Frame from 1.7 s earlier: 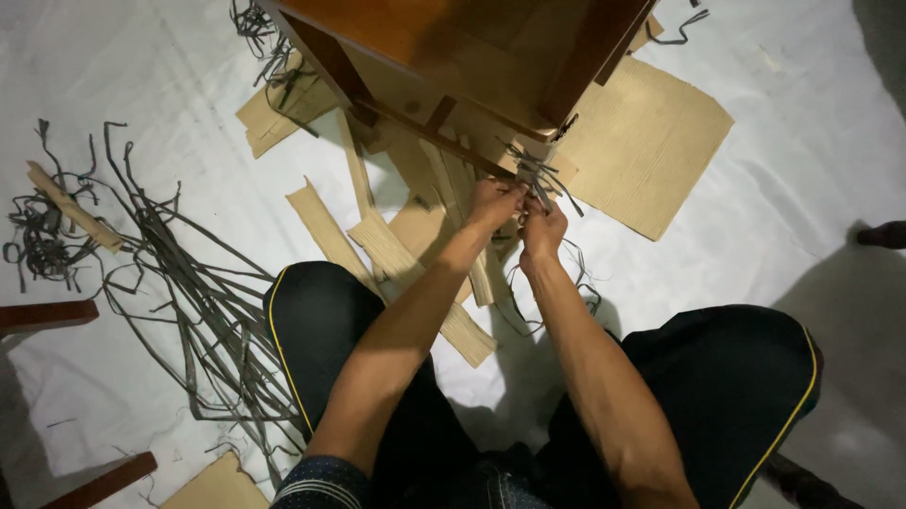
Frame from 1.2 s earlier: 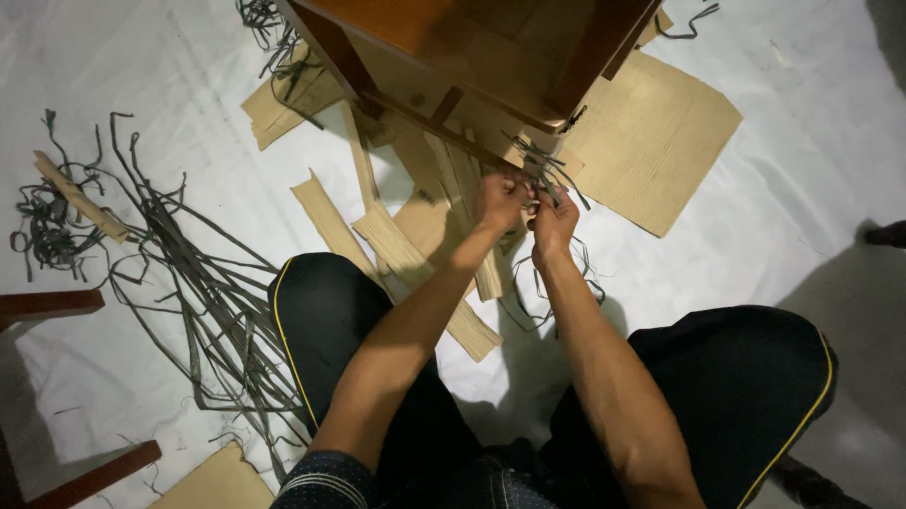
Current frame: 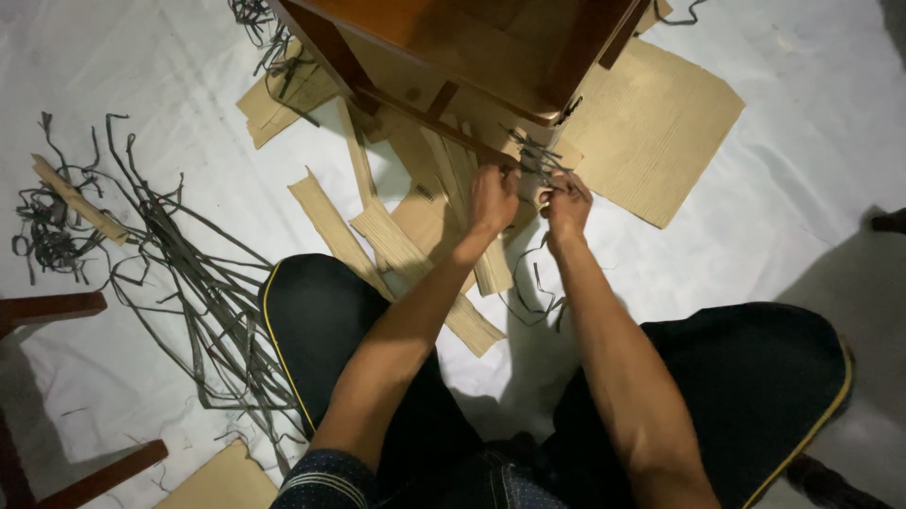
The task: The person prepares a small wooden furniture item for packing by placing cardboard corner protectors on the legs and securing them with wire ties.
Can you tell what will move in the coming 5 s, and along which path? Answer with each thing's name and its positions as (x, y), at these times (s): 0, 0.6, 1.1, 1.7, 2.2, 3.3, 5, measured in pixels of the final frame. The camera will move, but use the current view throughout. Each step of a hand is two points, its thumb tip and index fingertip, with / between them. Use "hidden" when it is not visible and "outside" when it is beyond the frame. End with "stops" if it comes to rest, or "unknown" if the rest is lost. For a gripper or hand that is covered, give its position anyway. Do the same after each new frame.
grey wire tie: (584, 265) (584, 265) (601, 237) (567, 114) (511, 160) (497, 169) (522, 165)
left hand: (514, 175)/(505, 181) (493, 258)/(490, 250) (485, 209)/(485, 196) (499, 182)/(501, 181) (496, 190)/(492, 199) (495, 198)/(504, 191) (522, 179)/(519, 183)
right hand: (558, 175)/(554, 177) (582, 252)/(602, 241) (575, 257)/(582, 252) (558, 156)/(556, 154) (555, 162)/(550, 164) (529, 193)/(523, 189) (533, 184)/(534, 184)

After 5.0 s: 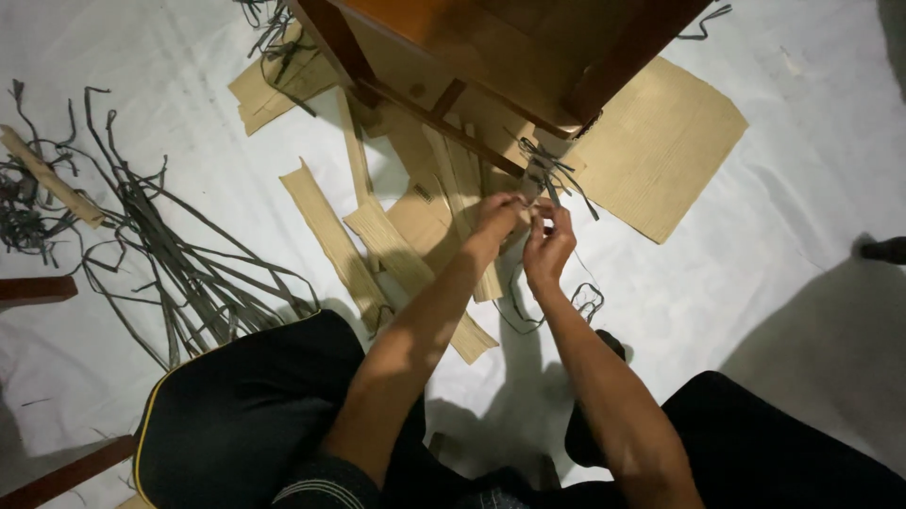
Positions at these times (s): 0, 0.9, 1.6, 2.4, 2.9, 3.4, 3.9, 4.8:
grey wire tie: (529, 206) (532, 202) (538, 206) (530, 212) (534, 213) (539, 212) (546, 195) hidden
grey wire tie: (514, 290) (514, 290) (514, 290) (514, 290) (514, 290) (514, 290) (514, 290) (567, 203)
left hand: (523, 200)/(519, 202) (497, 190)/(507, 192) (521, 202)/(519, 204) (522, 209)/(519, 213) (522, 211)/(518, 211) (519, 209)/(512, 208) (514, 207)/(509, 207) (499, 193)/(493, 192)
right hand: (536, 210)/(536, 211) (548, 211)/(559, 198) (546, 207)/(540, 207) (537, 211)/(533, 213) (537, 210)/(535, 210) (540, 208)/(535, 212) (588, 233)/(584, 235) (578, 196)/(576, 195)

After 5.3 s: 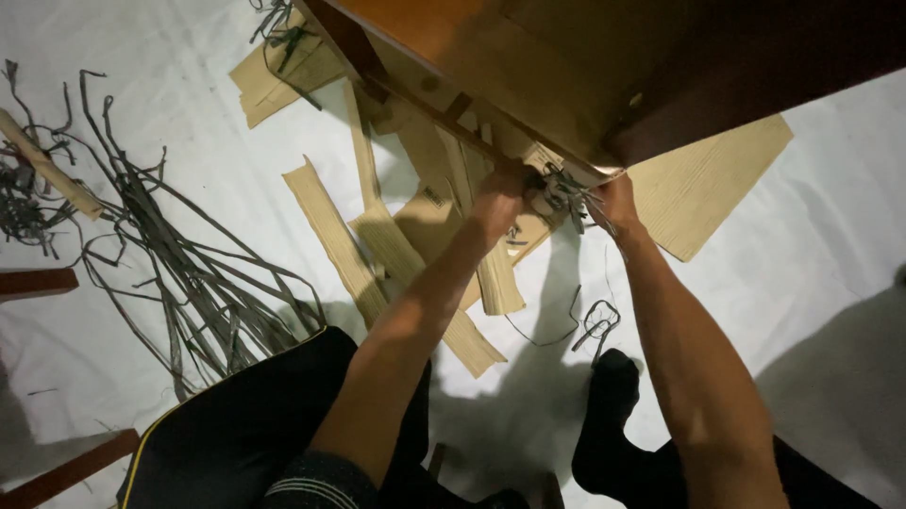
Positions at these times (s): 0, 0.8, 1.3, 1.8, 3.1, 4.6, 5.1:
grey wire tie: (566, 195) (540, 234) (539, 240) (561, 238) (578, 236) (577, 231) (578, 229)
left hand: (530, 178)/(529, 171) (522, 226)/(523, 221) (519, 228)/(520, 228) (528, 244)/(532, 242) (541, 226)/(526, 233) (536, 230)/(527, 231) (539, 224)/(535, 221)
right hand: (586, 178)/(584, 180) (548, 234)/(547, 224) (546, 243)/(537, 243) (545, 238)/(541, 231) (548, 239)/(554, 235) (552, 227)/(553, 224) (544, 231)/(552, 228)

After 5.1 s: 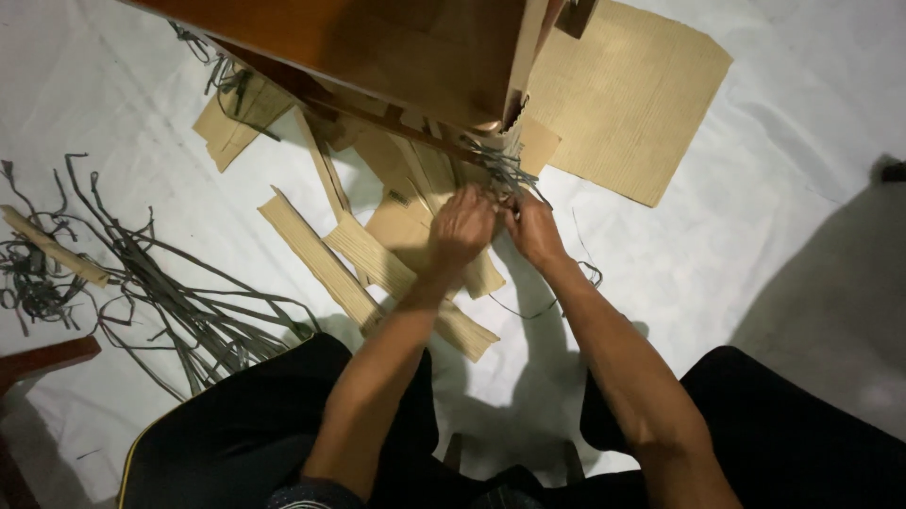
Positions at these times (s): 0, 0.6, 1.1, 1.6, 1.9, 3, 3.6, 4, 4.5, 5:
grey wire tie: (501, 202) (506, 208) (510, 195) (499, 194) (504, 196) (501, 206) (504, 204) (513, 189) (517, 172) hidden
thin grey wire tie: (532, 315) (532, 315) (532, 315) (532, 315) (532, 315) (532, 315) (532, 315) (532, 315) (544, 287) (536, 230)
left hand: (494, 206)/(490, 204) (472, 207)/(478, 206) (461, 193)/(464, 188) (475, 194)/(479, 195) (488, 199)/(487, 208) (484, 195)/(477, 207) (490, 201)/(488, 203) (484, 199)/(478, 200) (474, 258)/(472, 252) (480, 213)/(483, 215)
right hand: (504, 212)/(512, 207) (520, 204)/(523, 208) (548, 186)/(548, 195) (512, 203)/(522, 197) (514, 202)/(515, 194) (507, 202)/(504, 202) (504, 205)/(504, 206) (569, 201)/(563, 197) (547, 286)/(556, 282) (566, 196)/(568, 197)

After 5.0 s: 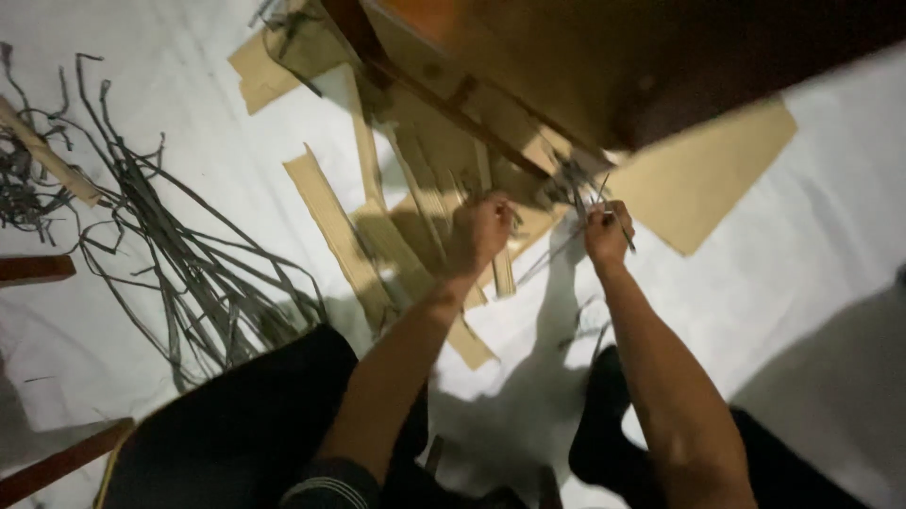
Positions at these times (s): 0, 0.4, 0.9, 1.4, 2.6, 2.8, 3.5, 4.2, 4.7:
thin grey wire tie: (566, 240) (591, 234) (577, 215) (573, 218) (526, 226) (522, 226) (528, 222) (525, 224) (532, 217)
left hand: (507, 211)/(511, 214) (540, 204)/(546, 209) (532, 173)/(542, 176) (524, 199)/(515, 208) (511, 234)/(508, 239) (510, 222)/(509, 231) (513, 231)/(501, 228) (512, 241)/(515, 241) (512, 227)/(516, 224)
right hand: (594, 212)/(595, 214) (558, 205)/(554, 213) (569, 201)/(570, 202) (578, 216)/(583, 209) (527, 237)/(523, 239) (520, 235)/(519, 236) (537, 235)/(528, 230) (522, 241)/(517, 232) (520, 241)/(516, 232)

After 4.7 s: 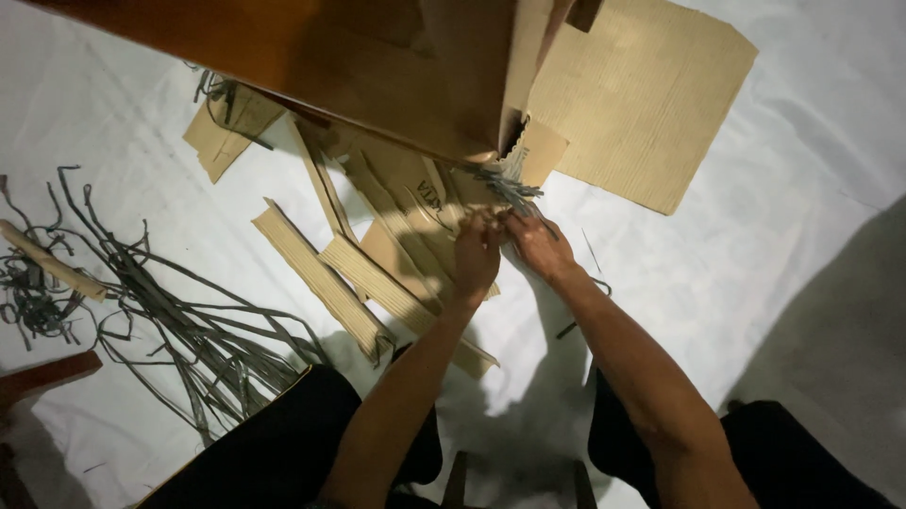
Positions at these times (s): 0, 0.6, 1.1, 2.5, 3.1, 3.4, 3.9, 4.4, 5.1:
left hand: (491, 228)/(495, 223) (503, 219)/(495, 224) (513, 222)/(499, 227) (515, 219)/(513, 218) (493, 213)/(498, 220) (487, 230)/(485, 223) (488, 195)/(486, 206) (487, 204)/(484, 212) (503, 203)/(495, 217)
right hand: (511, 233)/(505, 225) (510, 223)/(511, 223) (520, 221)/(522, 220) (516, 229)/(515, 230) (513, 225)/(513, 227) (531, 217)/(533, 222) (520, 217)/(530, 204) (529, 206)/(523, 205) (504, 219)/(502, 229)

